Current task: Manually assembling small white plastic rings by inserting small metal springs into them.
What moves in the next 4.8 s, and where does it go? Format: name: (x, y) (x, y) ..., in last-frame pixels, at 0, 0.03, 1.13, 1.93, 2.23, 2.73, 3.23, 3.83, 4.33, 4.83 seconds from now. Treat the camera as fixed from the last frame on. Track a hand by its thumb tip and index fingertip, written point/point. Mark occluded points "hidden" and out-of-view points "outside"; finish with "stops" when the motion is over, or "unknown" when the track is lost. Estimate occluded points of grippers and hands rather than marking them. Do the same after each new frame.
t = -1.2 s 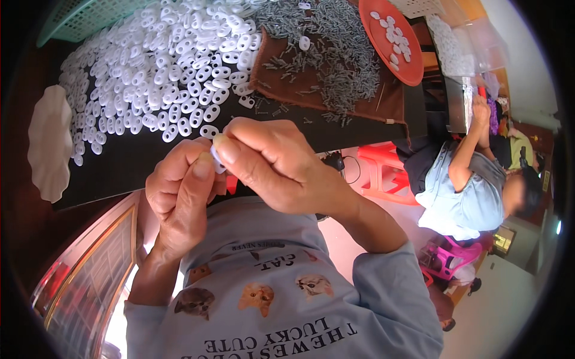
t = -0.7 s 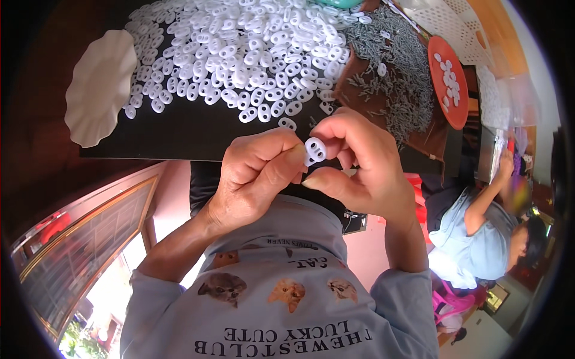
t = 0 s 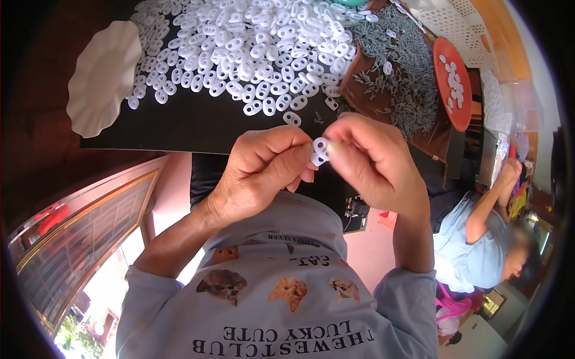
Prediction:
left hand: (307, 148)/(313, 161) (308, 149)/(312, 162) (300, 148)/(307, 160) (304, 148)/(309, 159) (308, 154)/(312, 166) (317, 152)/(310, 168) (315, 141)/(312, 158) (312, 143)/(310, 161) (306, 152)/(301, 165) (301, 153)/(294, 165)
right hand: (319, 156)/(335, 148) (323, 148)/(337, 148) (323, 148)/(335, 144) (305, 174)/(330, 146) (315, 167)/(329, 146) (321, 169)/(331, 151) (324, 163)/(331, 142) (307, 160)/(337, 150) (301, 168)/(326, 154) (297, 169)/(320, 153)

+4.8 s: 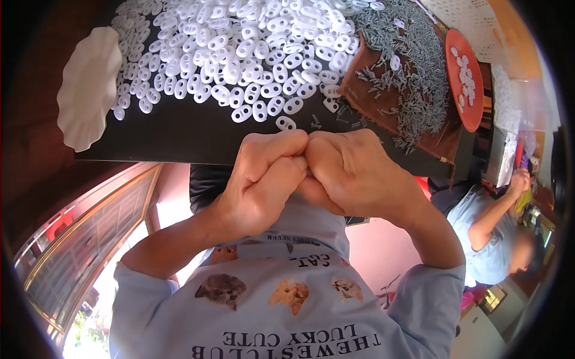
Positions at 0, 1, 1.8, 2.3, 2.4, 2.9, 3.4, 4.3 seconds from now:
white plastic ring piece: hidden (380, 124) hidden hidden hidden hidden (394, 89) (447, 98)
left hand: (296, 165)/(288, 177) (320, 161)/(317, 164) (375, 111)/(380, 103) (374, 111)/(371, 107) (375, 112)/(372, 108) (369, 115)/(367, 111) (382, 85)/(388, 83) (433, 108)/(420, 109)
right hand: (292, 181)/(317, 163) (387, 127)/(392, 124) (397, 116)/(402, 110) (393, 117)/(401, 109) (393, 117)/(402, 110) (394, 118)/(401, 111) (407, 98)/(412, 95) (458, 103)/(456, 109)

